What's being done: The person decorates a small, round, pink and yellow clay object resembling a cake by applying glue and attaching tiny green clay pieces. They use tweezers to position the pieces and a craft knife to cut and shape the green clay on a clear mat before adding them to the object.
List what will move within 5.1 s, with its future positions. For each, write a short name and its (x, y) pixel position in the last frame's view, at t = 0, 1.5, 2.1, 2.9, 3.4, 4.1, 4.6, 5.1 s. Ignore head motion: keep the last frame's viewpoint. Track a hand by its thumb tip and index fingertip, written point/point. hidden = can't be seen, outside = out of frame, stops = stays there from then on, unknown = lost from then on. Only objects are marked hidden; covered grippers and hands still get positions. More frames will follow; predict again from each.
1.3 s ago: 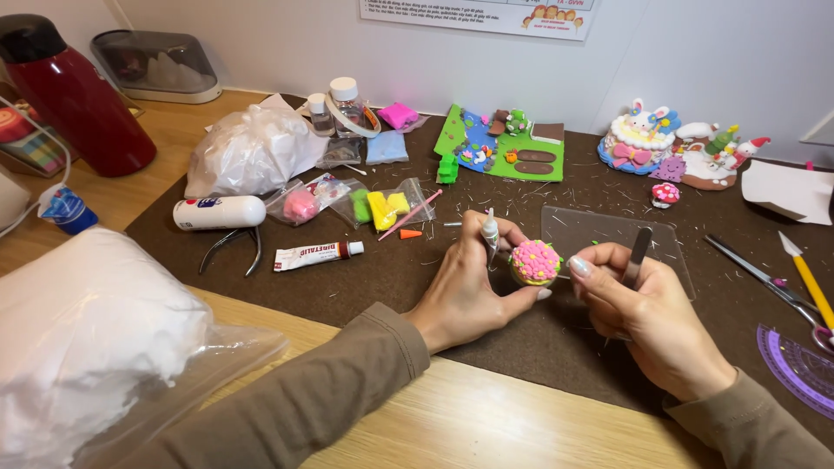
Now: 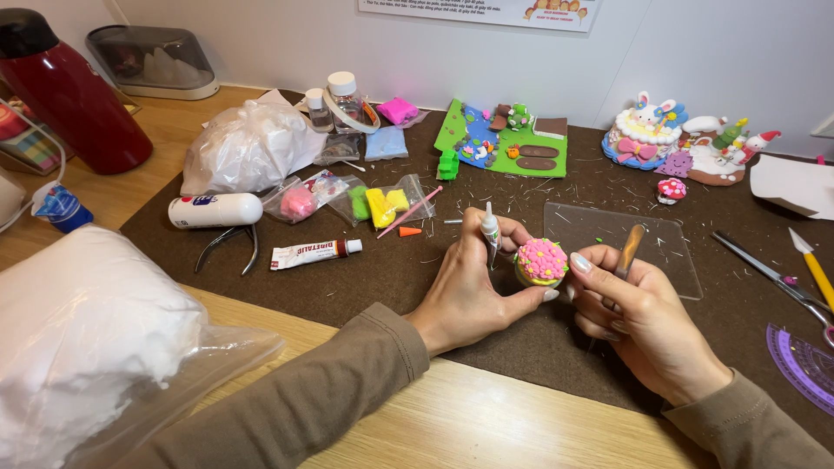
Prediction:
pink and yellow clay cake: (541, 263) (525, 260) (528, 264) (528, 264) (529, 264) (528, 263) (517, 254) (512, 254)
small white and green glue tube: (490, 233) (516, 232) (526, 238) (526, 238) (527, 237) (525, 236) (501, 220) (477, 219)
metal tweezers: (625, 259) (550, 286) (520, 295) (517, 295) (518, 293) (521, 293) (645, 275) (823, 250)
left hand: (554, 292)/(515, 236) (517, 283)/(508, 228) (516, 281)/(506, 243) (519, 283)/(507, 244) (521, 285)/(507, 243) (520, 284)/(506, 243) (523, 279)/(494, 226) (522, 276)/(485, 220)
right hand: (574, 263)/(580, 277) (571, 280)/(554, 267) (573, 277)/(560, 267) (573, 277)/(562, 269) (574, 278)/(566, 270) (574, 280)/(567, 270) (639, 253)/(627, 246) (824, 170)/(719, 192)

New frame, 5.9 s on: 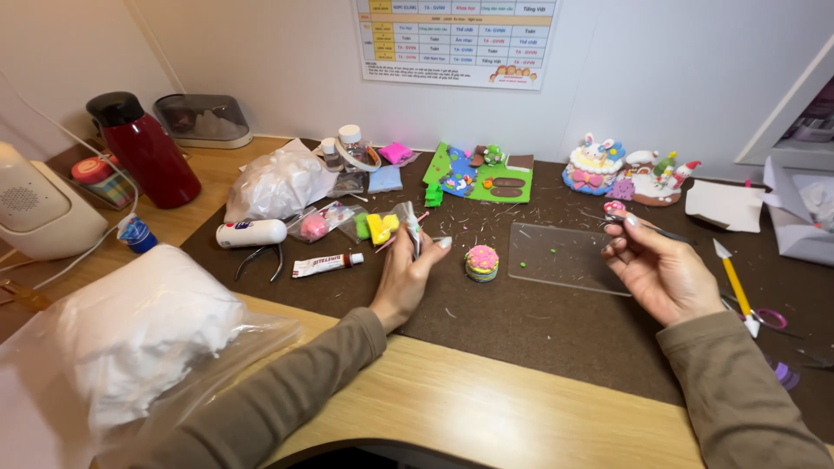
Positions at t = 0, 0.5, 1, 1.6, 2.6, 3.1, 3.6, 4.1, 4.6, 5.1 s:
small white and green glue tube: (414, 233) (457, 279) (442, 256) (452, 254) (391, 201) (360, 165) (418, 194) (432, 217) (437, 218) (437, 211)
orange glue cap: (401, 247) (401, 247) (401, 247) (401, 247) hidden hidden (500, 171) (471, 202) (457, 202) (446, 202)
metal tweezers: (652, 229) (624, 246) hidden hidden (542, 327) stops
left hand: (444, 242)/(426, 247) (450, 264)/(462, 295) (447, 260)/(448, 285) (458, 264)/(454, 288) (399, 211)/(399, 223) (369, 165)/(389, 180) (432, 203)/(434, 219) (453, 223)/(455, 238) (450, 225)/(454, 232) (444, 220)/(436, 221)
right hand: (628, 227)/(622, 217) (598, 244)/(598, 235) (601, 237)/(588, 228) (542, 280)/(527, 266) (599, 339)/(573, 283) (407, 253)/(404, 249) (509, 182)/(503, 163) (482, 212)/(471, 207) (480, 212)/(491, 217) (474, 200)/(484, 217)

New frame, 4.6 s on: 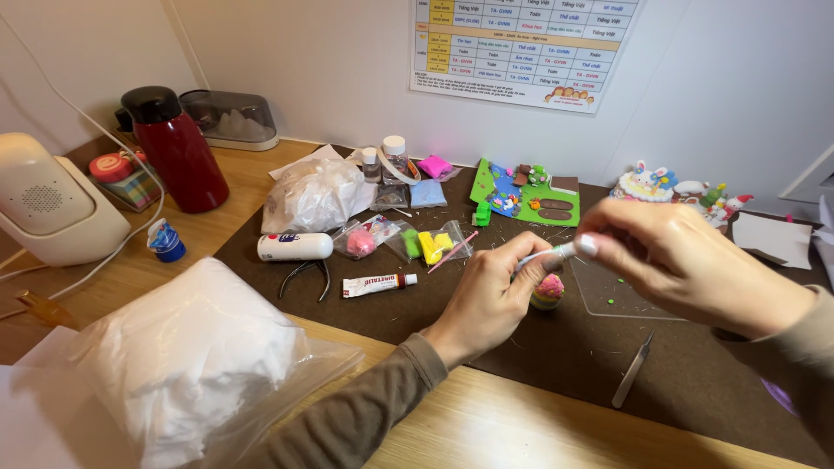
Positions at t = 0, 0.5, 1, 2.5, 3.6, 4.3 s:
small white and green glue tube: (550, 254) (553, 247) (488, 238) (449, 283) stops
orange glue cap: (561, 235) (533, 232) (513, 229) (476, 266) stops
left hand: (555, 260)/(552, 267) (550, 255)/(538, 255) (474, 239)/(475, 242) (616, 307)/(615, 312) (623, 306)/(620, 334) (620, 315)/(618, 324)
right hand: (583, 247)/(587, 251) (575, 233)/(575, 250) (650, 275)/(656, 273) (667, 297)/(656, 289) (631, 322)/(631, 324) (636, 321)/(635, 325)

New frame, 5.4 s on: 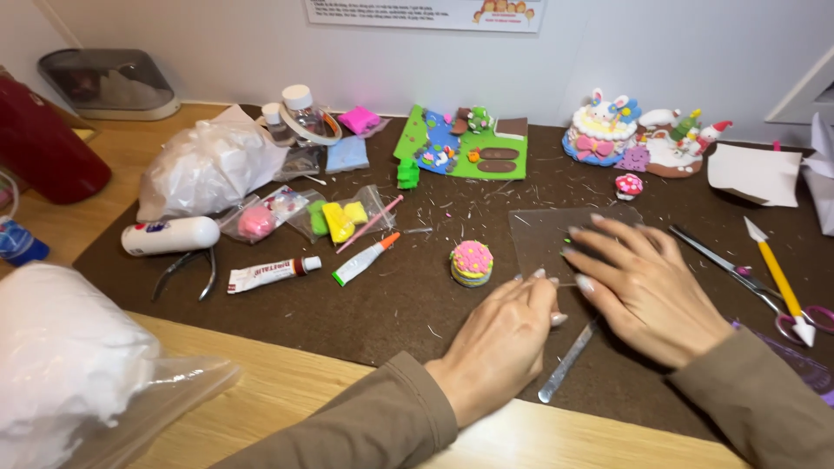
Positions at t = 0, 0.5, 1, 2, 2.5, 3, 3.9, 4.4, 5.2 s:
right hand: (583, 283)/(563, 256) (565, 268)/(543, 243) (576, 290)/(549, 265) (590, 281)/(562, 258) (568, 288)/(541, 259) (573, 291)/(549, 260) (591, 281)/(562, 251) (588, 283)/(561, 254) (567, 287)/(542, 262)

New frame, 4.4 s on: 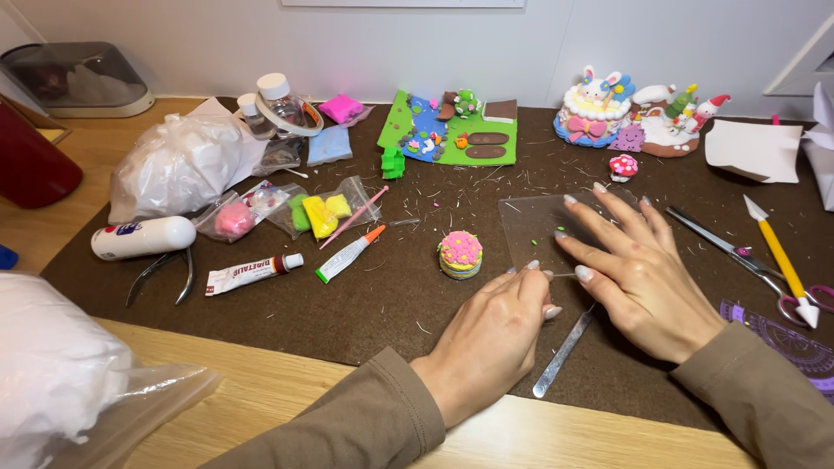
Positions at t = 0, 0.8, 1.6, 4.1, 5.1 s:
yellow-handled craft knife: (781, 258) (781, 258) (781, 258) hidden (674, 306)
tiny green clay piece: (559, 234) hidden hidden (577, 249) hidden
right hand: (581, 272)/(554, 241) (561, 277)/(534, 251) (566, 254)/(554, 245) unknown

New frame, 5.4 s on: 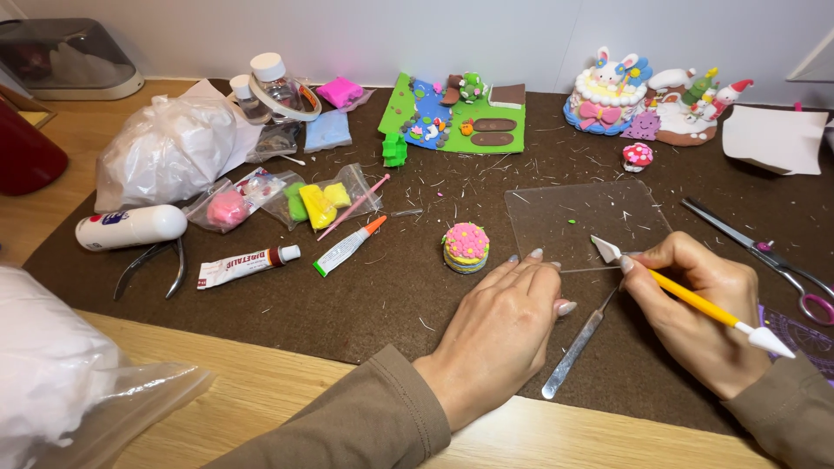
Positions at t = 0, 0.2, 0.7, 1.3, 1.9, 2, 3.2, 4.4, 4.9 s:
yellow-handled craft knife: (692, 298) (705, 294) (709, 285) (714, 275) (713, 280) (713, 281) (708, 285) (768, 302) (771, 326)
tiny green clay piece: hidden hidden hidden (588, 243) (588, 243) (588, 242) (584, 244) (618, 228) hidden
left hand: (565, 303)/(550, 302) (564, 303)/(552, 292) (583, 295)/(574, 276) (571, 292)/(573, 263) (571, 292)/(575, 264) (575, 291)/(575, 265) (582, 295)/(578, 265) (582, 259)/(589, 262) (595, 249)/(608, 245)
right hand: (626, 265)/(636, 278) (631, 261)/(641, 274) (632, 254)/(639, 271) (636, 256)/(645, 264) (633, 256)/(644, 267) (632, 257)/(641, 266) (630, 260)/(638, 268) (672, 263)/(690, 273) (675, 290)/(687, 297)

